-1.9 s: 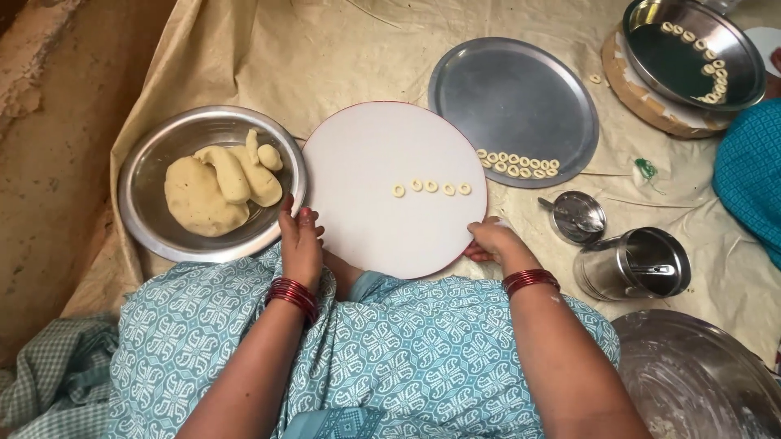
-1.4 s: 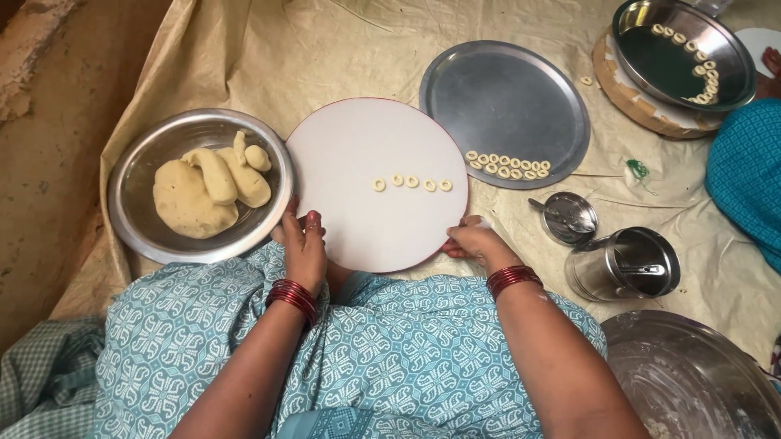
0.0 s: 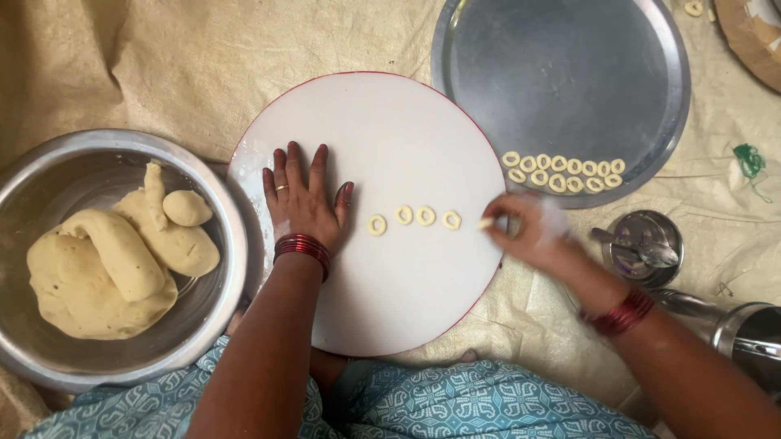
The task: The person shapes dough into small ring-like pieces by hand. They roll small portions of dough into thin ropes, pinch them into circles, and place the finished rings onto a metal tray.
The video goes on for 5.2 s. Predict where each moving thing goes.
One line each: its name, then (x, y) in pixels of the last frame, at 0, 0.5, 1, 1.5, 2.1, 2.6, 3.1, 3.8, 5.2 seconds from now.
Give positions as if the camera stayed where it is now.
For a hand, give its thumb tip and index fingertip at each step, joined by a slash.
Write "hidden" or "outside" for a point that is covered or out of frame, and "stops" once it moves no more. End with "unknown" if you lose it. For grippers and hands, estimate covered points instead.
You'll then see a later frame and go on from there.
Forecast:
small dough ring: (486, 223) (510, 136) (517, 144) stops
small dough ring: (451, 219) (451, 219) (451, 219) (451, 222) (540, 142) stops
small dough ring: (425, 216) (425, 216) (425, 216) (425, 216) (425, 216) (425, 216) (425, 216) (456, 191) (555, 147)
right hand: (487, 228)/(487, 217) (508, 142)/(513, 133) (530, 137)/(521, 129) (454, 229)/(452, 211) (540, 145)/(547, 137) (551, 141)/(539, 131) (537, 138)/(527, 128) (461, 197)/(463, 187) (415, 228)/(414, 218)

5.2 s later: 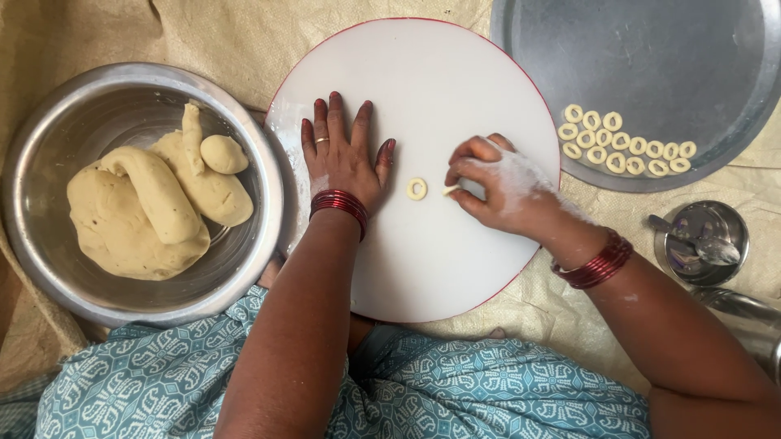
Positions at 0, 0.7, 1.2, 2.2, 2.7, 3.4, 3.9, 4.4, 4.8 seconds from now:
small dough ring: (451, 189) (637, 115) (630, 127) stops
small dough ring: (416, 189) (416, 189) (416, 189) (439, 187) (656, 117) (647, 130) stops
left hand: (388, 145)/(364, 103) (387, 146)/(363, 103) (388, 145)/(364, 103) (383, 143)/(364, 101) (383, 144)/(363, 102) (383, 144)/(363, 103) (383, 143)/(363, 103) (386, 143)/(367, 104) (411, 139)/(376, 95)
right hand: (454, 195)/(454, 184) (643, 116)/(652, 107) (646, 124)/(644, 116) (439, 193)/(444, 180) (662, 119)/(676, 112) (662, 129)/(663, 118) (661, 110)/(658, 102) (433, 270)/(431, 190) (440, 261)/(438, 172)

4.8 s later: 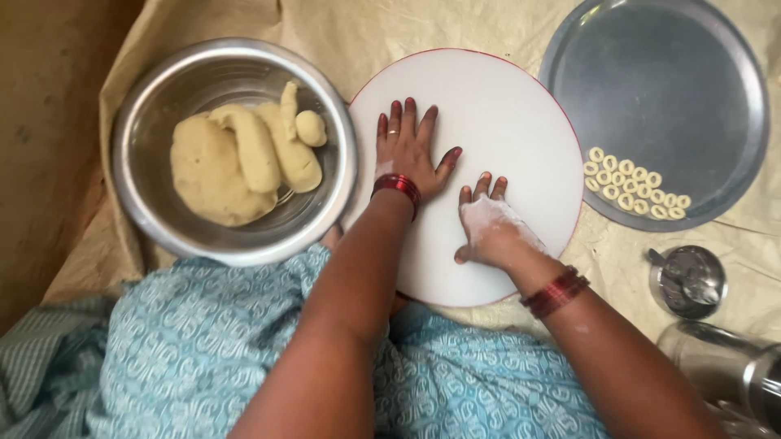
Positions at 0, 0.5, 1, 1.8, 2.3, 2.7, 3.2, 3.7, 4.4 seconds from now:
thin strip of dough: (289, 110) (291, 97) (342, 147) (410, 211) (470, 199) (468, 175) (464, 176) (460, 235) (460, 235)
left hand: (454, 152)/(430, 110) (299, 140)/(292, 123) (370, 121)/(373, 111) (366, 201)/(364, 179) (392, 209)/(398, 182) (396, 239)/(402, 199) (389, 237)/(410, 192) (492, 358)/(524, 260) outside
right hand: (461, 263)/(470, 185) (466, 254)/(472, 178) (465, 253)/(468, 178) (411, 219)/(433, 193) (524, 183)/(542, 165) (468, 153)/(524, 135) (454, 171)/(482, 128) (698, 259)/(586, 174) outside

